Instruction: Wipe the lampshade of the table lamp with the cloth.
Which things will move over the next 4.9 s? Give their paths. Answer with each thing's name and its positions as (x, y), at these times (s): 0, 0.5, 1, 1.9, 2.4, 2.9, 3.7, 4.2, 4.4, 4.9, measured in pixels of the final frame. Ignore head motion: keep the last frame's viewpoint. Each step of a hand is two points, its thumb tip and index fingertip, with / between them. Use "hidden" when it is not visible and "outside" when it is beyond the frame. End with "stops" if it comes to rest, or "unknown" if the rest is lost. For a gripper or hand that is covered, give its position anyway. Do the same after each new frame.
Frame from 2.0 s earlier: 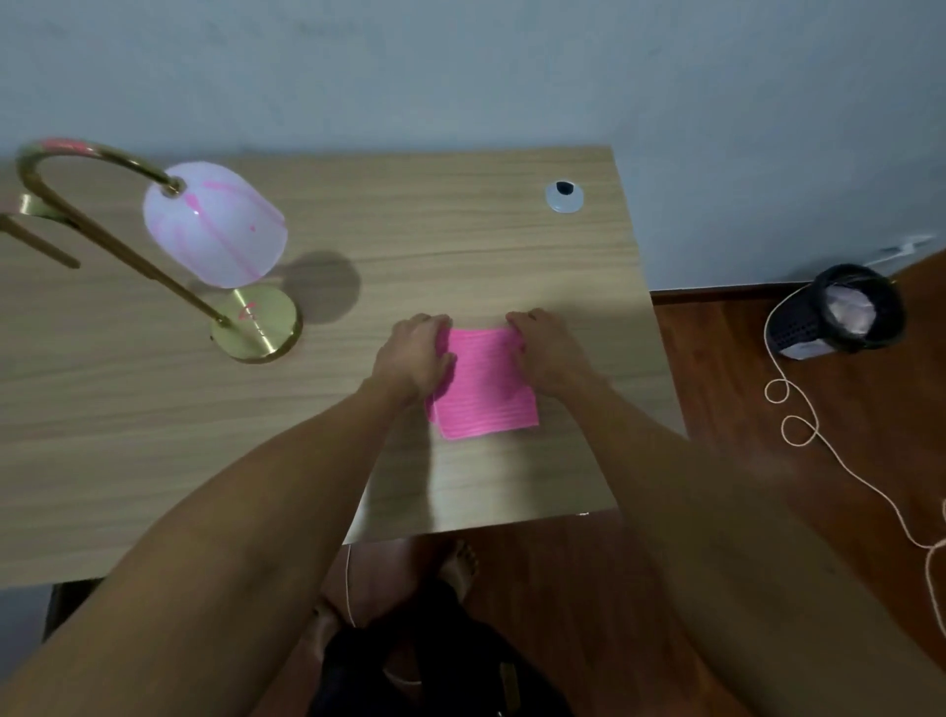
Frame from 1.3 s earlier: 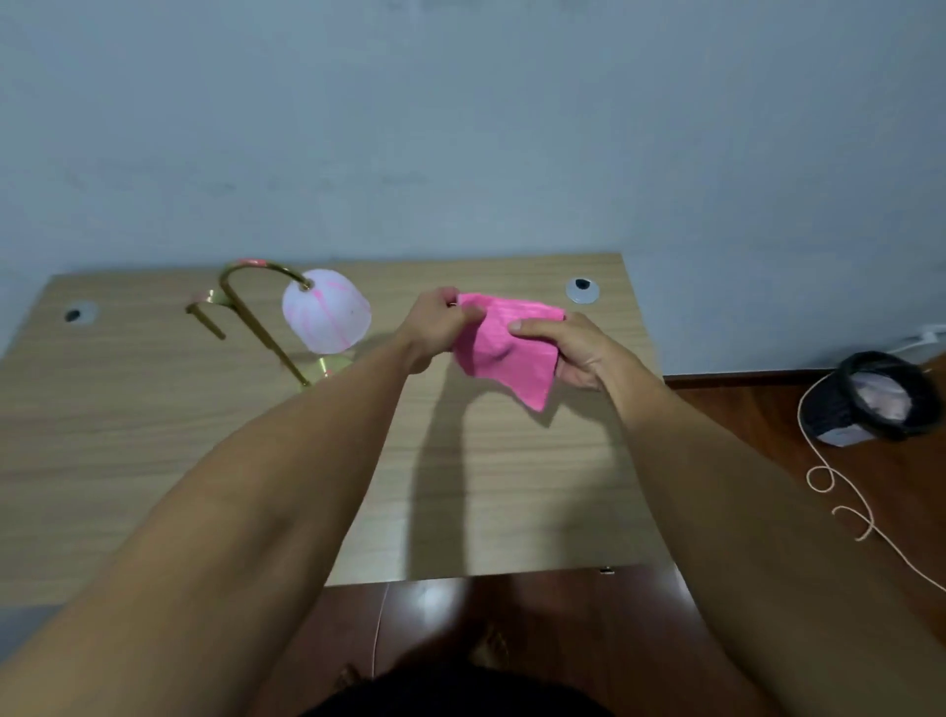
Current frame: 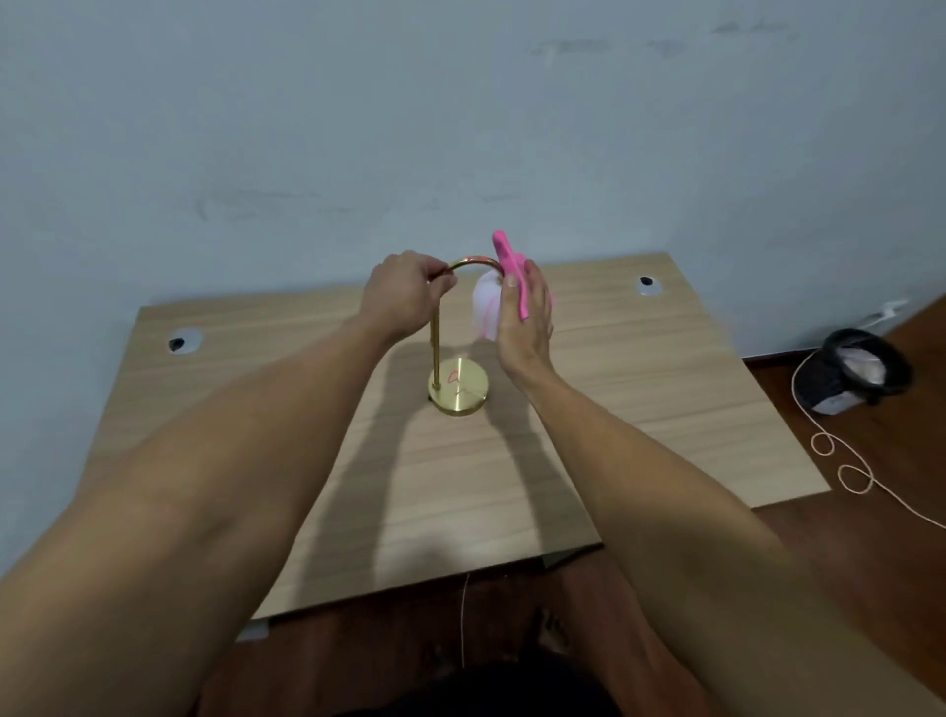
pink cloth: (513, 271) (532, 276) (529, 269) (525, 295) (515, 283) (506, 291) (505, 306) (504, 306) (506, 318) (565, 390)
right hand: (516, 277)/(525, 259) (540, 267)/(520, 272) (531, 270)/(525, 265) (491, 312)/(524, 276) (509, 291)/(516, 258) (509, 301)/(503, 289) (473, 360)/(475, 312) (472, 361)/(464, 313) (500, 379)/(476, 332) (584, 340)/(565, 333)

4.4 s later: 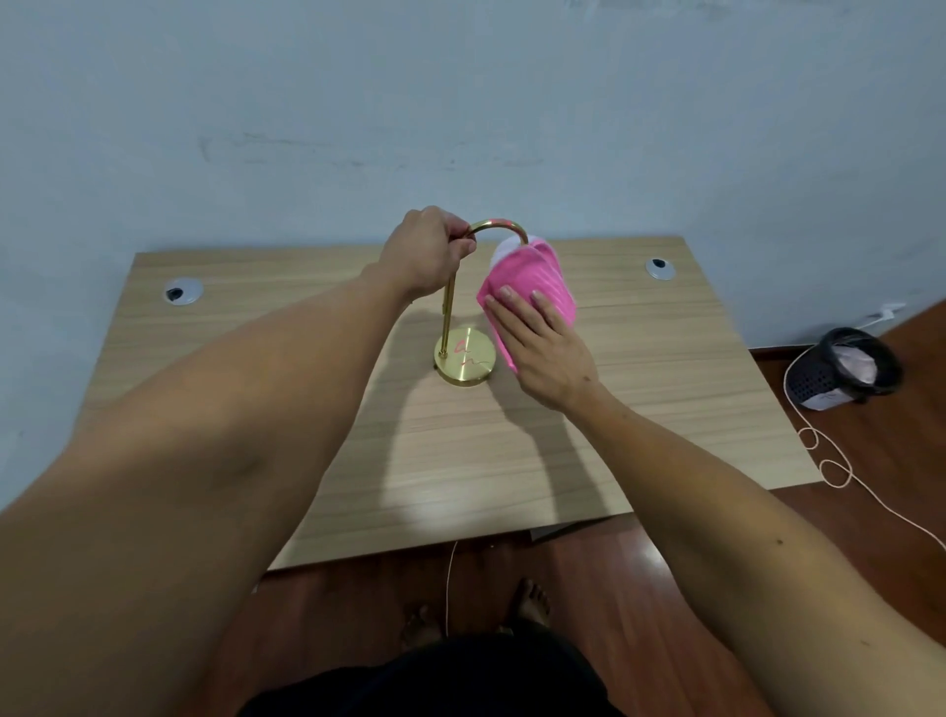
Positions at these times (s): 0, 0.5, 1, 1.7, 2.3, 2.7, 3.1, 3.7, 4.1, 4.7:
pink cloth: (528, 285) (579, 364) (554, 272) (536, 309) (557, 262) (526, 353) (557, 270) (534, 295) (546, 332) (539, 275)
right hand: (515, 348)/(493, 299) (603, 314)/(583, 306) (539, 271)/(567, 240) (573, 242)/(538, 255) (558, 255)/(549, 231) (537, 333)/(534, 316) (528, 281)/(549, 241) (501, 345)/(488, 297) (539, 373)/(537, 328) (526, 270)/(556, 240)

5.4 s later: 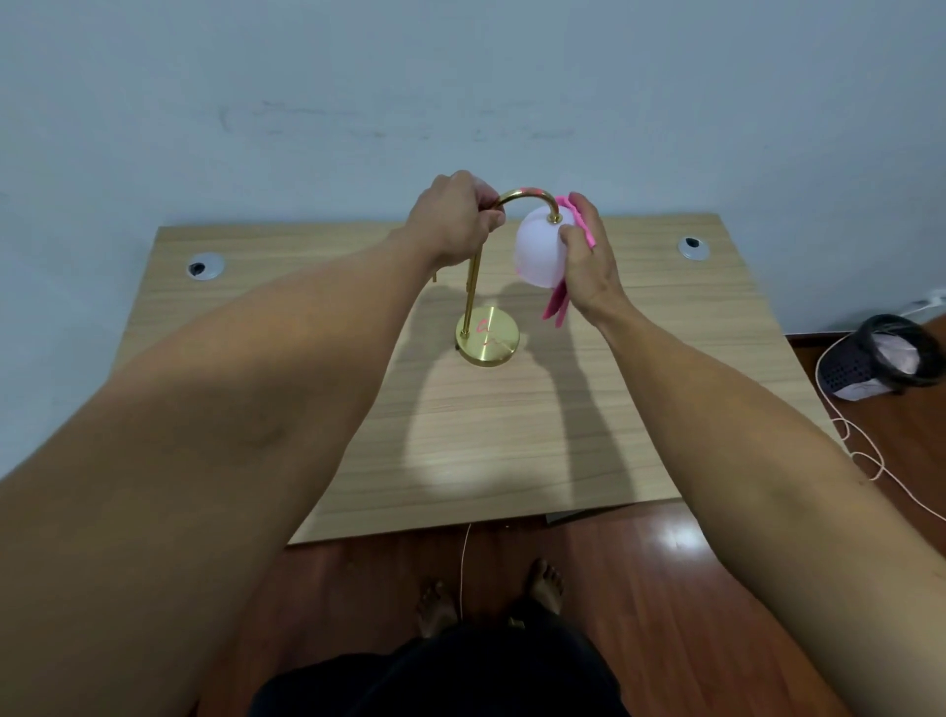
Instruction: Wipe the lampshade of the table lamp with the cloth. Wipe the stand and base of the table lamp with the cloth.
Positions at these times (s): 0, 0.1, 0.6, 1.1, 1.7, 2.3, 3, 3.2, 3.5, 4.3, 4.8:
pink cloth: (562, 281) (569, 265) (526, 313) (549, 311) (525, 293) (552, 308) (558, 289) (506, 355) (606, 263) (602, 179) (530, 198)
left hand: (494, 214)/(493, 227) (495, 215)/(493, 229) (498, 215)/(499, 223) (498, 215)/(500, 226) (505, 214)/(506, 225) (496, 213)/(499, 225) (497, 215)/(497, 228) (496, 215)/(497, 228) (498, 217)/(499, 228) (444, 286)/(417, 257) (446, 272)/(443, 272)
right hand: (569, 227)/(572, 198) (581, 230)/(586, 211) (559, 287)/(551, 284) (572, 269)/(556, 267) (578, 293)/(556, 281) (614, 284)/(585, 285) (533, 289)/(550, 269) (560, 319)/(532, 330) (625, 251)/(609, 244) (619, 161)/(599, 150) (489, 215)/(497, 176)

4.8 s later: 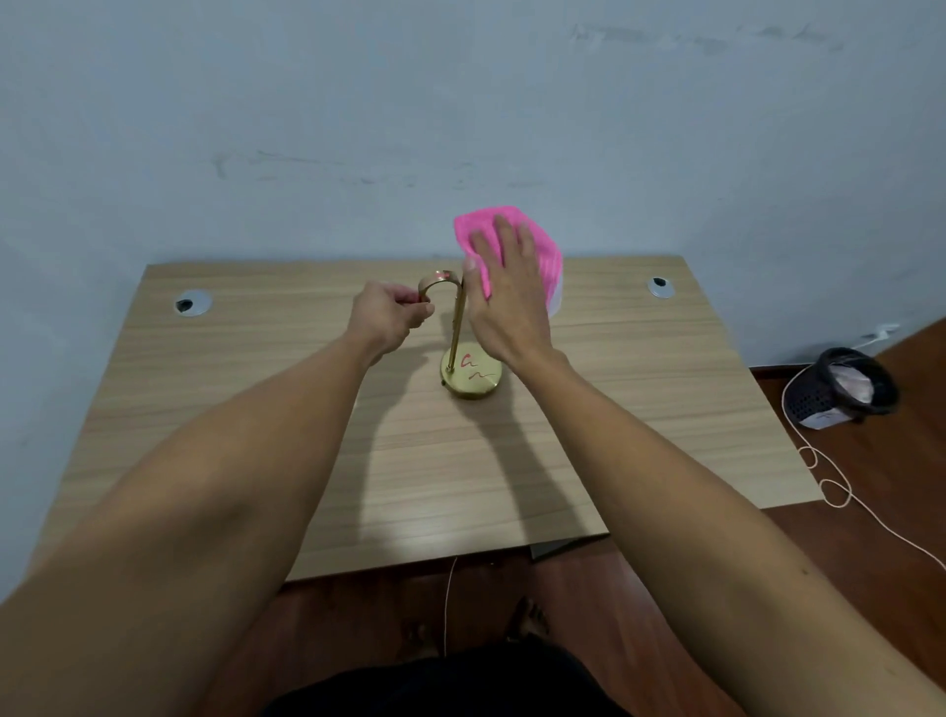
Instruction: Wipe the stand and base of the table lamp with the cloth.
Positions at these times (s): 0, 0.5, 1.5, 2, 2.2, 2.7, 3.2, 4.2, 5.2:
pink cloth: (510, 244) (528, 247) (496, 283) (485, 297) (501, 276) (471, 344) (414, 301) (433, 307) (432, 315)
left hand: (432, 310)/(429, 309) (429, 312)/(429, 313) (427, 309)/(427, 314) (424, 310)/(424, 319) (424, 309)/(424, 318) (425, 310)/(425, 319) (412, 329)/(423, 325) (429, 331)/(429, 330) (430, 334)/(433, 326)
right hand: (473, 259)/(480, 224) (497, 259)/(529, 223) (463, 314)/(473, 268) (514, 248)/(484, 266) (550, 243)/(504, 250) (476, 317)/(461, 329) (433, 323)/(415, 269) (449, 325)/(438, 280) (454, 342)/(433, 293)

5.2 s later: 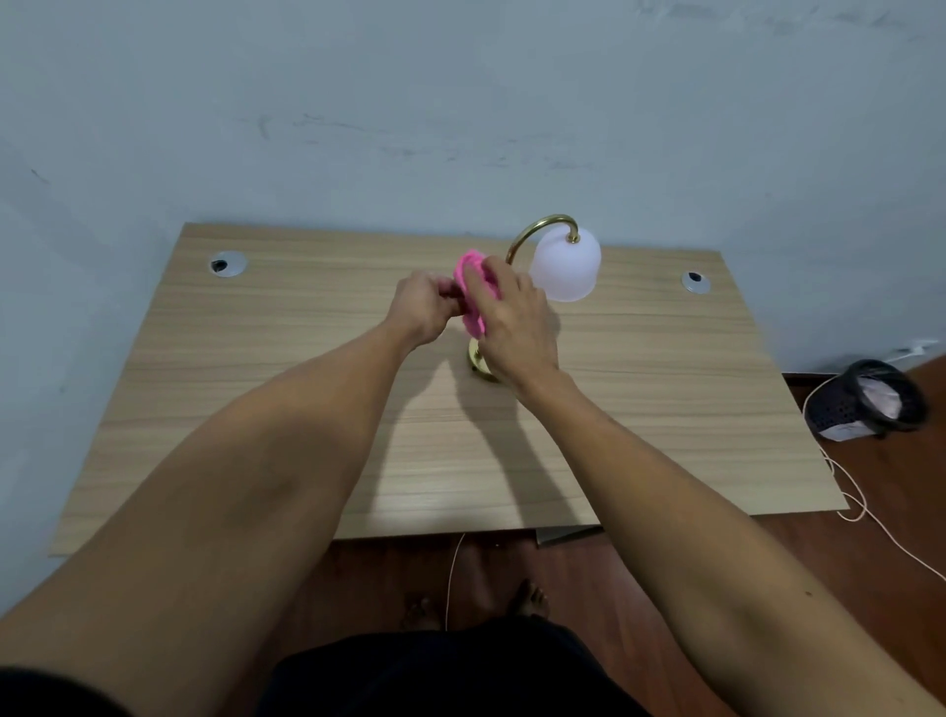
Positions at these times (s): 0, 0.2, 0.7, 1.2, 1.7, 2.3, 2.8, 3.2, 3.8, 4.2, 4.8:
pink cloth: (471, 290) (485, 311) (560, 393) (545, 335) (518, 342) (518, 342) (519, 348) (519, 346) (516, 348) (509, 362) (520, 335)
left hand: (466, 310)/(469, 303) (469, 303)/(468, 296) (466, 287)/(448, 279) (496, 305)/(480, 304) (494, 293)/(491, 300) stops
right hand: (491, 319)/(475, 268) (507, 341)/(483, 305) (571, 356)/(564, 362) (542, 319)/(534, 315) (494, 379)/(490, 338) (479, 371)/(491, 329) (487, 386)/(492, 342) (490, 382)/(492, 341) (468, 391)/(493, 340) (458, 404)/(487, 353) (480, 376)/(490, 326)

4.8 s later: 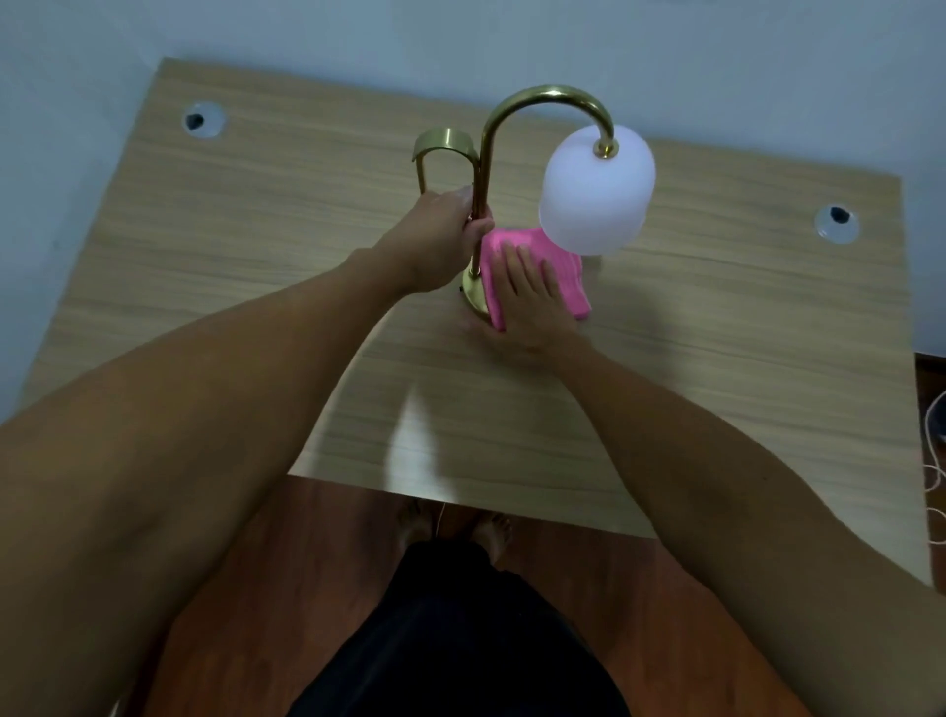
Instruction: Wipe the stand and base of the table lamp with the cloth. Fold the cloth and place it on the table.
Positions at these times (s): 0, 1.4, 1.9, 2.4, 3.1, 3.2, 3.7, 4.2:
pink cloth: (535, 272) (537, 265) (521, 328) (438, 364) (536, 366) (566, 370) (701, 401) (705, 423)
left hand: (487, 219)/(488, 226) (487, 217)/(483, 228) (481, 219)/(482, 229) (450, 247)/(444, 241) (509, 309)/(523, 314) (541, 309)/(552, 316) (670, 387)/(661, 381) (687, 407)/(666, 383)
right hand: (465, 320)/(502, 251) (458, 308)/(506, 240) (488, 321)/(512, 309) (446, 333)/(439, 330) (582, 358)/(559, 347) (616, 366)/(601, 362) (745, 380)/(725, 366) (753, 415)/(756, 416)

